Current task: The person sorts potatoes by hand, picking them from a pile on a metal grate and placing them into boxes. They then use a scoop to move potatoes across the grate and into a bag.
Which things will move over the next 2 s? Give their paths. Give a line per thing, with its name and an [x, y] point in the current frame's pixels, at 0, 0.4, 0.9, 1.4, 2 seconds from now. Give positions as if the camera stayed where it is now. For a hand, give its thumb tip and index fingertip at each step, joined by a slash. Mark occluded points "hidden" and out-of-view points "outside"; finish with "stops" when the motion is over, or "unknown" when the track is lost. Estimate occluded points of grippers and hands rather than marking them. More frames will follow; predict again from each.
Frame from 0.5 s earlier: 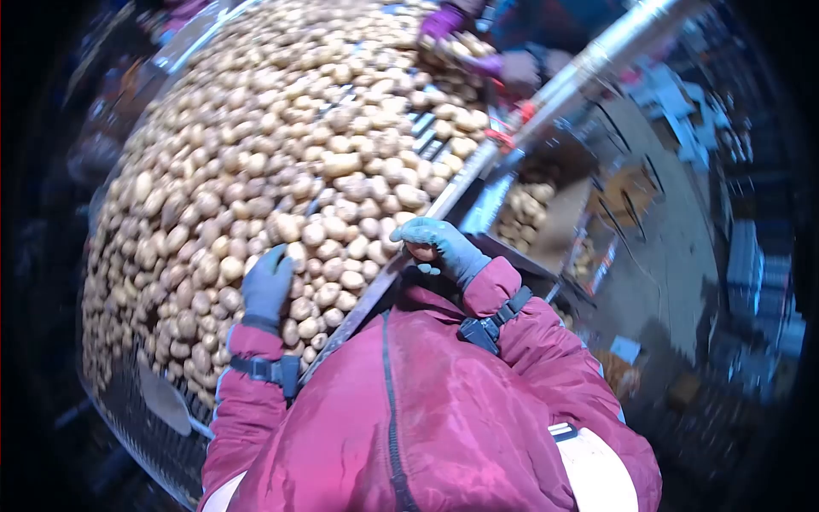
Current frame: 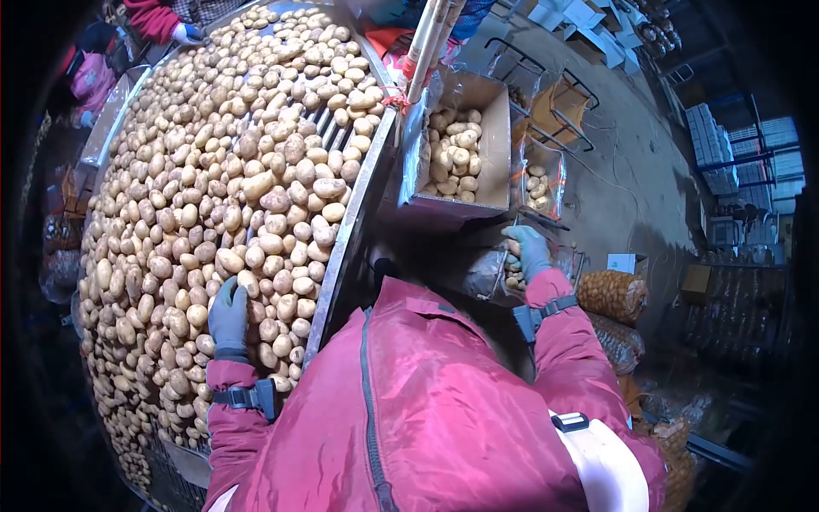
brownish potato: [513, 247] [564, 259] hidden hidden hidden
left hand: [241, 289]/[234, 278] [241, 289]/[234, 278] [240, 288]/[234, 279] [229, 286]/[225, 280] [466, 299]/[457, 283]
right hand: [513, 228]/[509, 229] [554, 246]/[560, 238] [512, 264]/[510, 261] [571, 305]/[561, 302] [555, 298]/[547, 305]

